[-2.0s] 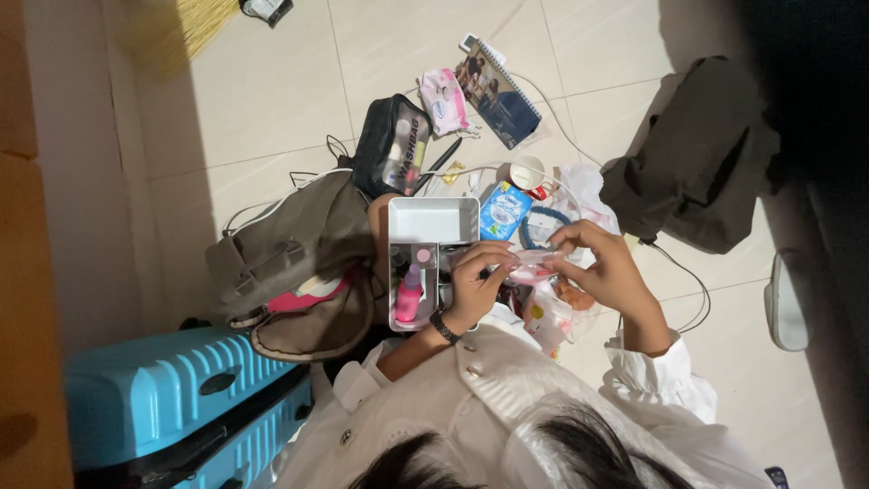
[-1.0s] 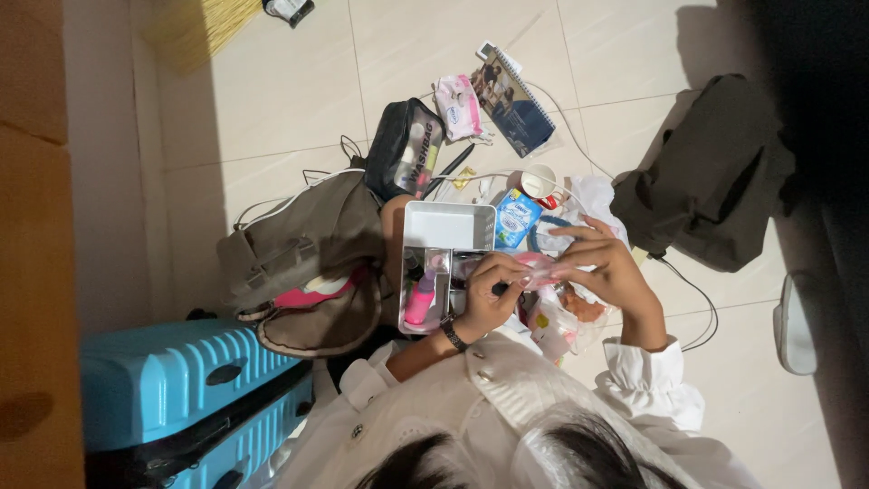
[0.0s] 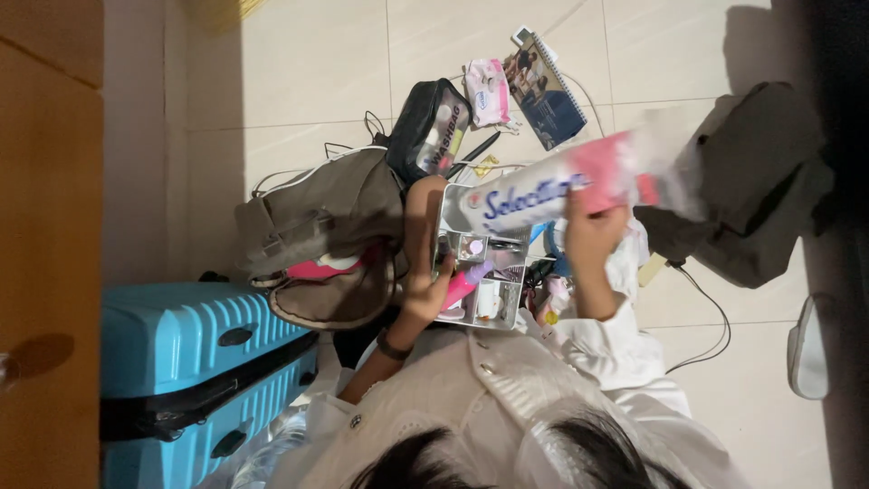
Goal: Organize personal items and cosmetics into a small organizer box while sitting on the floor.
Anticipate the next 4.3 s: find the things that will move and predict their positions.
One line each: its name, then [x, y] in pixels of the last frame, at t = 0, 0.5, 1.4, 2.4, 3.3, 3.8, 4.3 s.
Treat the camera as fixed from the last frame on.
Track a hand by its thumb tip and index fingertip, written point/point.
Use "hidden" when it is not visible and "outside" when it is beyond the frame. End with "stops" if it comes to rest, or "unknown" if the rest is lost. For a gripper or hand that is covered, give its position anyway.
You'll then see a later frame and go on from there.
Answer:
white compartment organizer box: [482, 255] [482, 249] [499, 237] [503, 236] [497, 247] [501, 244] [510, 248]
pink and white Selection cotton pack: [563, 187] [494, 177] [497, 187] stops
pink spray bottle with purple cap: [464, 283] [464, 283] [464, 283] [464, 283] [464, 283] [464, 283] [545, 273]
flat maroon packet: hidden hidden hidden [547, 236] [512, 195] [536, 201] [536, 201]
left hand: [451, 258]/[425, 230] [454, 264]/[441, 237] [428, 273]/[411, 242] [445, 273]/[423, 241] [460, 281]/[443, 253] [463, 280]/[441, 246] [467, 278]/[469, 258]
right hand: [574, 188]/[594, 189] [483, 189]/[493, 192] [390, 262]/[403, 208] [570, 234]/[571, 230] [522, 212]/[523, 164] [551, 241]/[553, 242] [536, 274]/[538, 263]

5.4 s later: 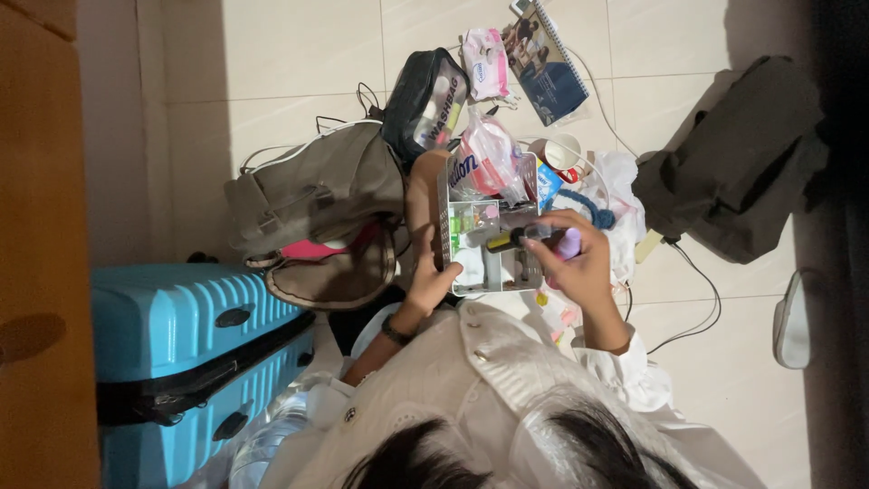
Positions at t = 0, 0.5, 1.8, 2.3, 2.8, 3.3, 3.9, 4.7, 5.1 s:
white compartment organizer box: [492, 224] [503, 220] [462, 150] [494, 224] [470, 230] [476, 249] [485, 256] [490, 266] [493, 269]
pink spray bottle with purple cap: [565, 246] [509, 258] [542, 231] [605, 268] [535, 270] [567, 299] [557, 252] [511, 313] [479, 324]
left hand: [460, 265]/[436, 227] [473, 249]/[464, 229] [450, 186]/[446, 180] [466, 259]/[468, 249] [441, 261]/[444, 244] [450, 273]/[449, 261] [458, 270]/[440, 237] [476, 279]/[478, 266] [455, 257]/[453, 245]
right hand: [529, 242]/[537, 225] [492, 272]/[501, 256] [504, 210]/[497, 203] [585, 232]/[598, 218] [517, 262]/[525, 264] [540, 263]/[541, 259] [534, 248]/[547, 242] [482, 294]/[486, 286] [459, 306]/[456, 290]

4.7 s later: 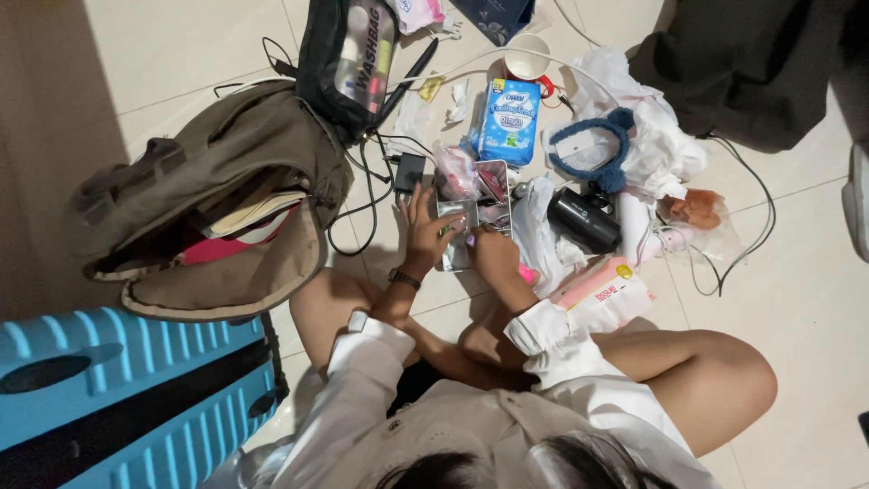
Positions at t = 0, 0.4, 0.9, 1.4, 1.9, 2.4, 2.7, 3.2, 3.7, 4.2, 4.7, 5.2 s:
white compartment organizer box: [472, 215] [476, 217] [483, 220] [483, 217] [491, 218] [508, 223] stops
pink spray bottle with purple cap: [500, 258] [470, 273] [469, 275] [482, 259] [463, 239] [522, 264] [511, 268] [511, 239] [505, 247] [499, 245] [496, 249] [514, 239]
left hand: [461, 230]/[461, 216] [436, 211]/[432, 199] [447, 252]/[441, 236] [464, 275]/[444, 241] [457, 266]/[438, 238] [468, 240]/[467, 244] [471, 248]/[466, 245] [435, 232]/[426, 219] [451, 206]/[439, 187] [450, 198]/[445, 194] [463, 201]/[440, 170] [449, 208]/[432, 192]
right hand: [469, 244]/[472, 235] [449, 259]/[444, 244] [449, 254]/[450, 261] [448, 240]/[454, 227] [457, 245]/[457, 239] [518, 242]/[522, 224] [504, 258]/[503, 240] [515, 242]/[519, 225] [505, 255]/[501, 237] [499, 253]/[500, 232] [503, 255]/[505, 239] [515, 246]/[517, 231]

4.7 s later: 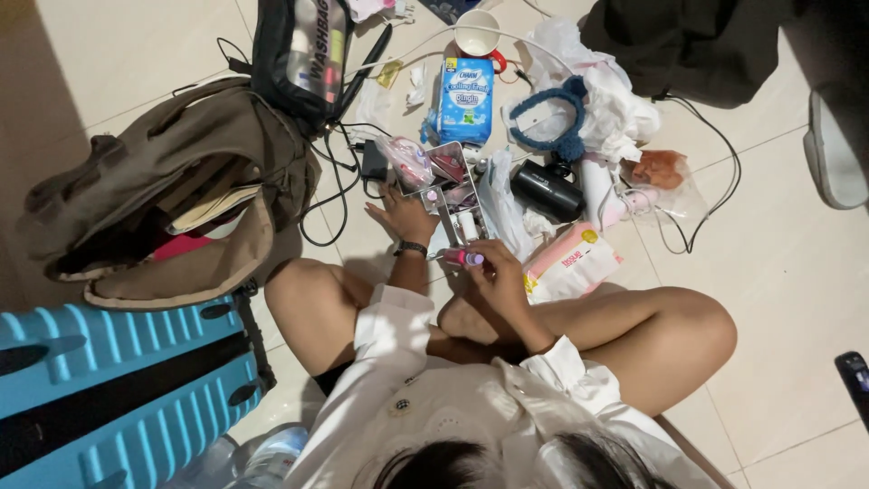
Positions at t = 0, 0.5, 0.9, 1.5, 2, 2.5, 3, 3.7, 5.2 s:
pink spray bottle with purple cap: [463, 258] [481, 247] [489, 246] [480, 204] [507, 202] [482, 226] [437, 245] [432, 239] [427, 247]
small clear bottle with green label: hidden hidden [402, 237] [397, 237] [399, 238] hidden hidden hidden [382, 254]
white plastic bag: [504, 202] [504, 202] [504, 202] [504, 202] [492, 188] [502, 254] stops
left hand: [434, 216]/[410, 188] [421, 223]/[402, 210] [395, 230]/[402, 231] [415, 239]/[408, 228] [413, 241]/[407, 230] [409, 236]/[410, 228] [408, 233]/[413, 214] [411, 236]/[415, 215] [387, 255]/[389, 235]
right hand: [470, 263]/[470, 247] [482, 254]/[482, 239] [500, 243]/[507, 232] [485, 200]/[492, 200] [517, 201]/[525, 198] [496, 231]/[503, 221] [446, 255]/[434, 239] [453, 174]/[455, 163] [420, 274]/[409, 257]

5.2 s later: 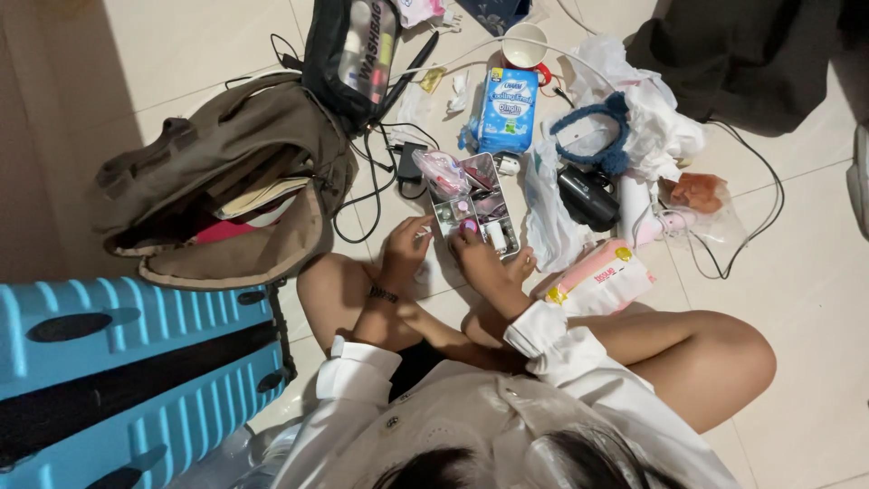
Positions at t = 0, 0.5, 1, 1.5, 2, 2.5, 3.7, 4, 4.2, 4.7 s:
white compartment organizer box: [471, 209] [471, 209] [454, 224] [456, 219] [455, 234] stops
pink spray bottle with purple cap: [468, 228] [460, 236] [449, 245] stops
small gold item: [432, 79] [432, 79] [432, 79] [437, 94] [448, 124] [515, 183] [525, 210] [539, 267] stops
white plastic bag: [549, 211] [549, 211] [549, 211] [549, 211] [549, 211] [549, 211] [549, 211] [564, 209] [560, 226] [550, 229]
left hand: [429, 235]/[432, 214] [439, 244]/[437, 219] [447, 242]/[396, 207] [450, 243]/[405, 202] [382, 203]/[354, 171] [384, 185]/[374, 157] [403, 237]/[388, 216] [404, 245]/[385, 225] [430, 262]/[410, 238] [441, 262]/[421, 243]
right hand: [460, 255]/[450, 238] [452, 239]/[445, 216] [425, 104]/[411, 89] [427, 78]/[429, 72] [459, 135]/[462, 126] [524, 187]/[520, 173] [491, 185]/[503, 170] [535, 193]/[540, 181] [574, 195]/[589, 177] [517, 231]/[526, 224]

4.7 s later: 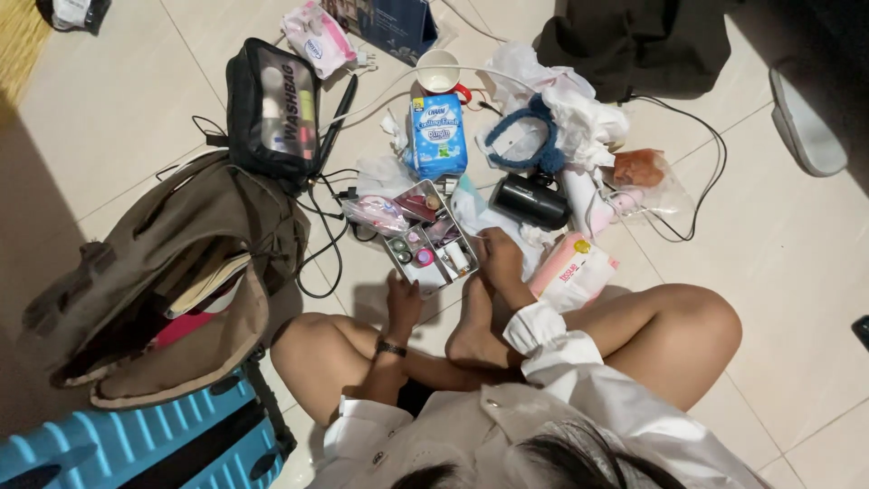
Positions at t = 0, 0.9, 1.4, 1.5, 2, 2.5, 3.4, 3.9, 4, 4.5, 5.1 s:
white plastic bag: [492, 228] [491, 265] [493, 252] [493, 254] [542, 277] [551, 270] stops
blue and silver sachet strip: hidden hidden [577, 171] [591, 152] [565, 141] [492, 226] [443, 223] [454, 239] [452, 235] [466, 250] [459, 260]
left hand: [418, 281]/[398, 268] [473, 255]/[473, 246] [470, 234]/[473, 228] [479, 241]/[483, 235] [552, 287]/[560, 275] [469, 283]/[464, 228] [416, 268]/[427, 237] [452, 263]/[434, 235] [446, 264]/[436, 237] [479, 269]/[461, 242] [468, 265]/[460, 267]
right hand: [474, 240]/[480, 233] [490, 242]/[515, 221] [615, 210]/[628, 190] [657, 206]/[674, 190] [596, 246]/[603, 226] [489, 284]/[485, 265] [455, 271]/[452, 249] [459, 260]/[454, 251] [454, 264]/[450, 251] [483, 281]/[476, 256] [483, 260]/[486, 248]

